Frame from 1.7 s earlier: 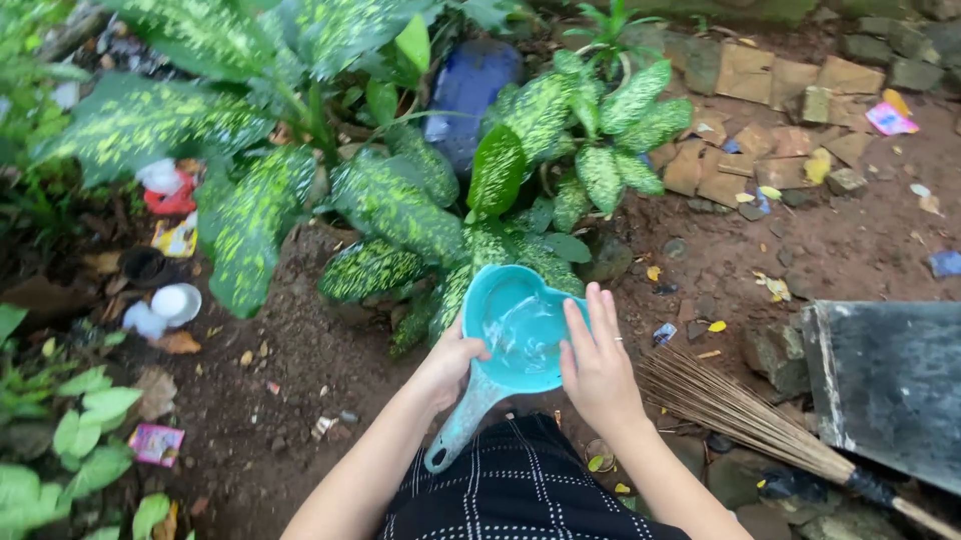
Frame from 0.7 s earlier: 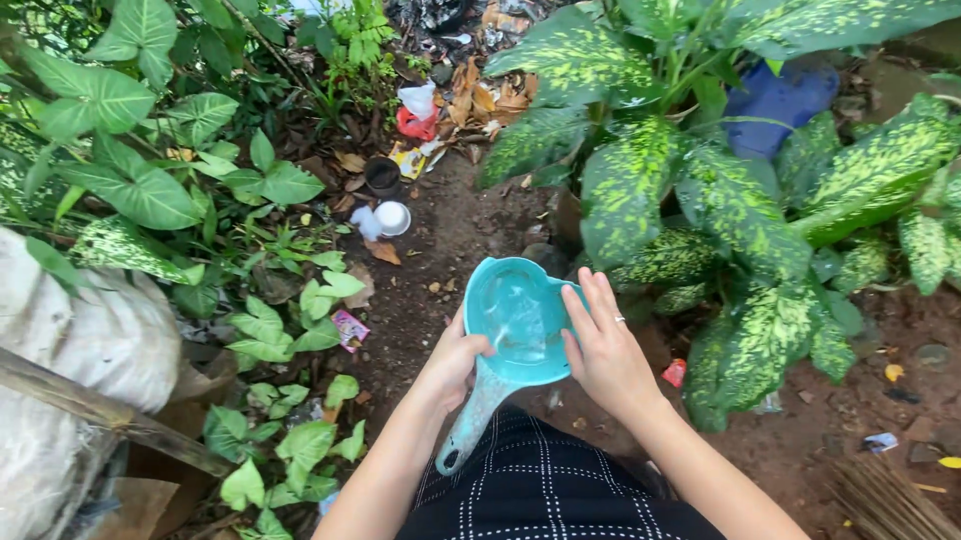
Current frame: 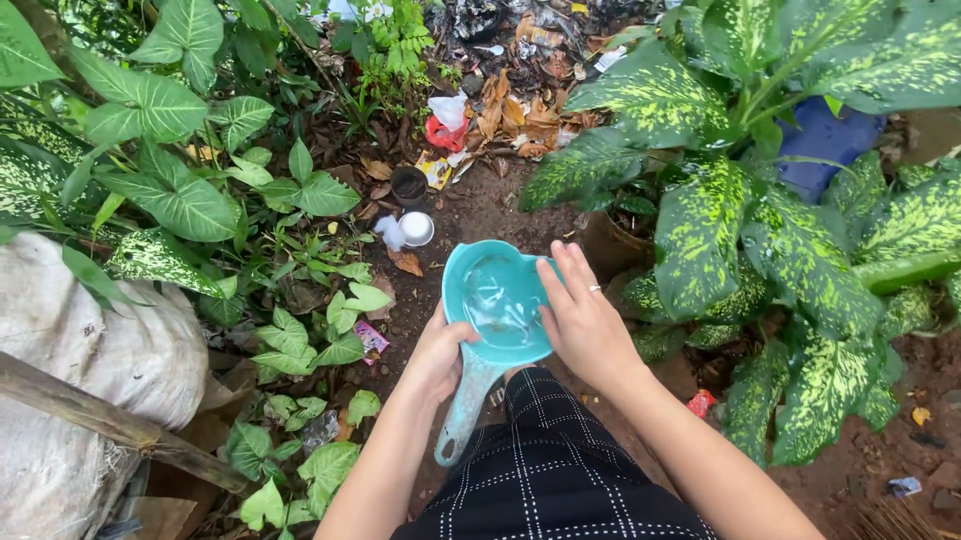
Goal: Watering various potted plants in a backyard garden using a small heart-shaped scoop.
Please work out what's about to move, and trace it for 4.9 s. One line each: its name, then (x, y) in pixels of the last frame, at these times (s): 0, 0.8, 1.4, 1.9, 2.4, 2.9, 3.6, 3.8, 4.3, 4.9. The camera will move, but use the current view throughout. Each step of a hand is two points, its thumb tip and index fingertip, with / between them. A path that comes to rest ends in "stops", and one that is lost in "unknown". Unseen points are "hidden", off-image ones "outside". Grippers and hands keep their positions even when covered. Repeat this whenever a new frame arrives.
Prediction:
turquoise heart-shaped scoop: (497, 312) (481, 85) (516, 20) outside outside outside outside outside outside outside
left hand: (476, 337)/(471, 286) (463, 108)/(470, 75) (497, 36)/(512, 13) outside outside outside outside outside outside outside
right hand: (543, 311)/(542, 262) (519, 80)/(532, 28) (541, 28)/outside outside outside (639, 14)/(632, 28) outside outside outside outside

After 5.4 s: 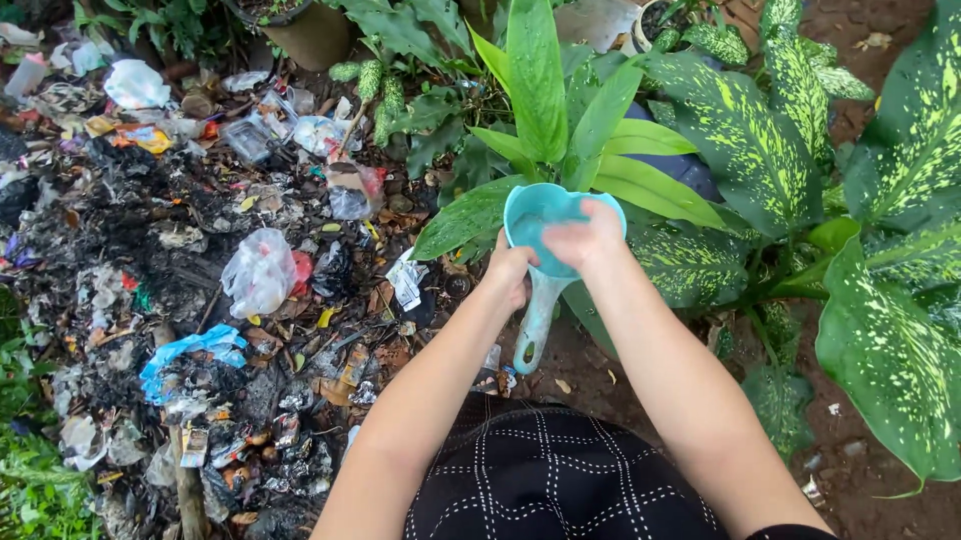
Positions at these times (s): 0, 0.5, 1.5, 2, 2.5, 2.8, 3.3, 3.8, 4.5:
turquoise heart-shaped scoop: (554, 240) (542, 245) (499, 253) (488, 262) (497, 260) (495, 252) (493, 245) (488, 218) (487, 164)
left hand: (538, 260)/(526, 221) (523, 266)/(503, 222) (489, 283)/(453, 246) (479, 289)/(432, 262) (485, 285)/(441, 253) (482, 277)/(435, 249) (483, 273)/(437, 244) (475, 238)/(429, 207) (473, 182)/(427, 142)
right hand: (586, 199)/(559, 201) (555, 222)/(533, 216) (533, 227)/(516, 232) (531, 192)/(526, 169) (524, 248)/(515, 243) (555, 167)/(540, 147) (500, 265)/(487, 251) (532, 157)/(524, 133) (585, 181)/(585, 178)

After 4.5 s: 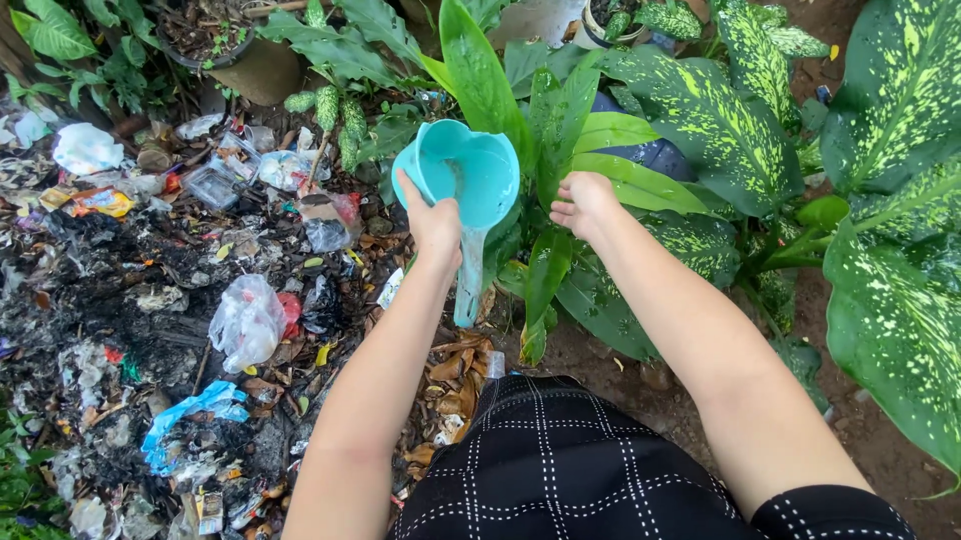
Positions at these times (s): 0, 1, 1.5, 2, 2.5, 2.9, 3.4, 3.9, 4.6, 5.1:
turquoise heart-shaped scoop: (463, 183) (497, 122) (475, 108) (506, 95) (534, 104) (483, 102) (380, 83) (337, 37) (326, 13) (339, 5)
left hand: (451, 204)/(397, 170) (483, 143)/(427, 104) (464, 129)/(404, 97) (494, 118)/(437, 75) (519, 127)/(459, 94) (471, 127)/(407, 105) (369, 96)/(311, 74) (330, 54)/(277, 30) (324, 27)/(272, 5) (339, 21)/(287, 0)
right hand: (564, 182)/(563, 178) (560, 136)/(552, 132) (540, 118)/(535, 113) (562, 111)/(559, 104) (587, 112)/(586, 107) (546, 93)/(542, 86) (440, 67)/(440, 55) (398, 32)/(403, 31) (394, 22)/(403, 22) (409, 18)/(414, 13)

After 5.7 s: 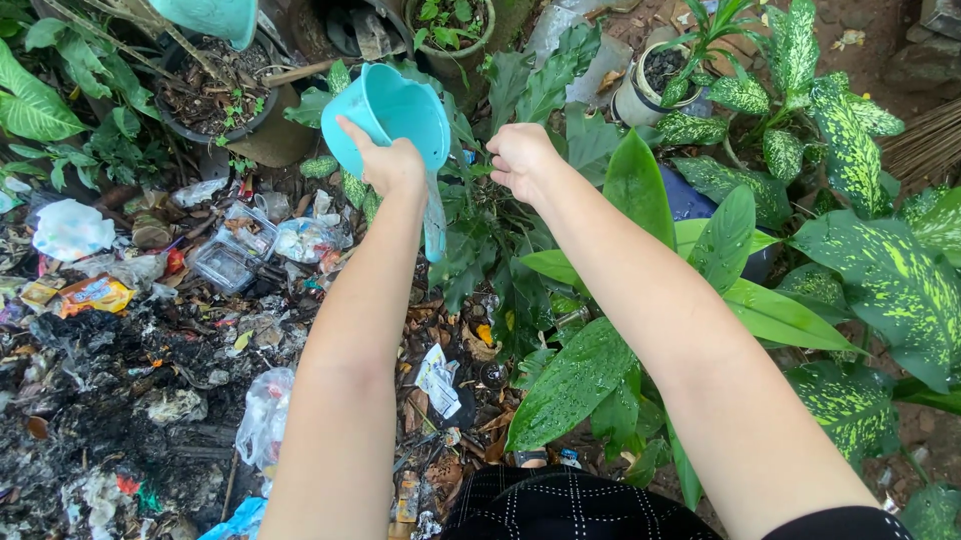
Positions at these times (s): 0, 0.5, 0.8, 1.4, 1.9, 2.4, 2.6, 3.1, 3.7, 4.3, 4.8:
turquoise heart-shaped scoop: (390, 126) (374, 116) (382, 109) (423, 133) (351, 149) (380, 111) (387, 94) (384, 30) (580, 66) outside outside
left hand: (397, 149)/(331, 121) (392, 141)/(319, 112) (394, 135)/(323, 101) (434, 176)/(371, 126) (369, 180)/(301, 133) (381, 149)/(332, 85) (389, 134)/(345, 65) (387, 97)/(388, 6) (541, 102)/(491, 31) outside outside
right hand: (487, 146)/(490, 133) (492, 144)/(501, 126) (488, 142)/(493, 126) (449, 139)/(442, 137) (452, 100)/(463, 107) (432, 117)/(427, 132) (441, 103)/(440, 118) (471, 96)/(475, 100) (600, 124)/(595, 91) outside outside

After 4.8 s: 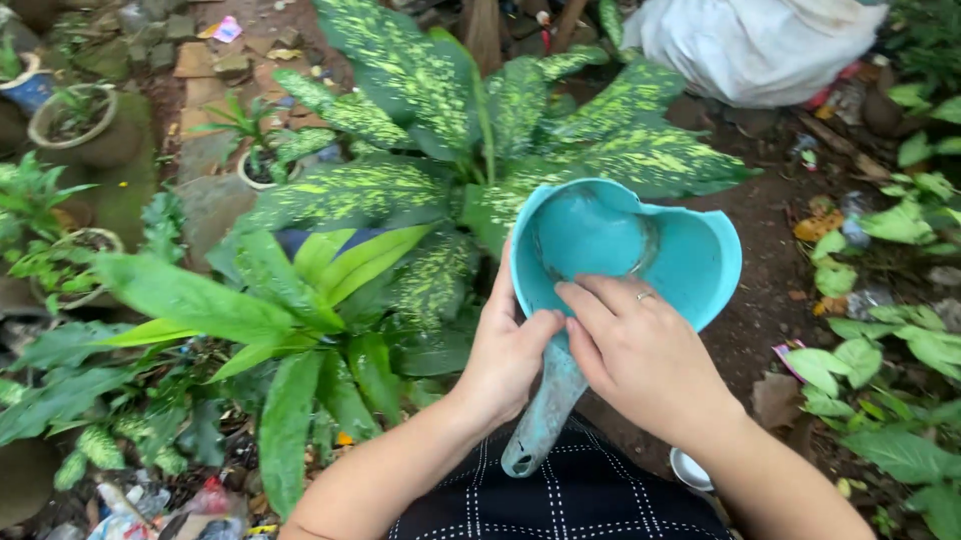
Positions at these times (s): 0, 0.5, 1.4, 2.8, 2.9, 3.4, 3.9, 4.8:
turquoise heart-shaped scoop: (613, 273) (834, 321) (943, 93) outside outside outside outside outside
left hand: (558, 314)/(526, 224) (772, 349)/(750, 268) (878, 135)/(865, 79) outside outside outside outside outside
right hand: (569, 329)/(565, 288) (787, 365)/(787, 324) (918, 118)/(930, 91) outside outside outside outside outside

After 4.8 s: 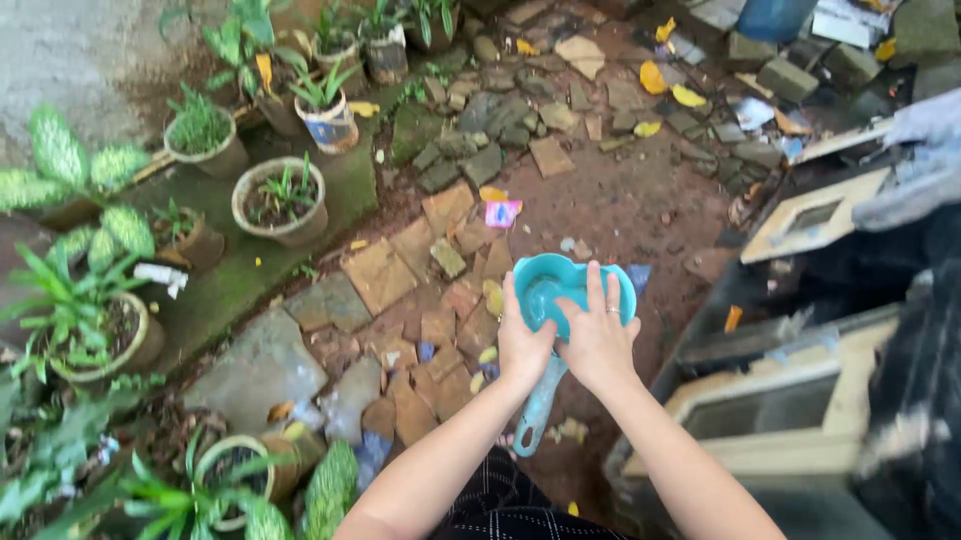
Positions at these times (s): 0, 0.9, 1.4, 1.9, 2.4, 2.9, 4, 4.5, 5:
turquoise heart-shaped scoop: (565, 305) (640, 69) outside outside outside outside outside outside outside
left hand: (547, 321)/(502, 271) (618, 82)/(592, 37) outside outside outside outside outside outside outside
right hand: (561, 346)/(558, 304) (628, 91)/(635, 62) outside outside outside outside outside outside outside

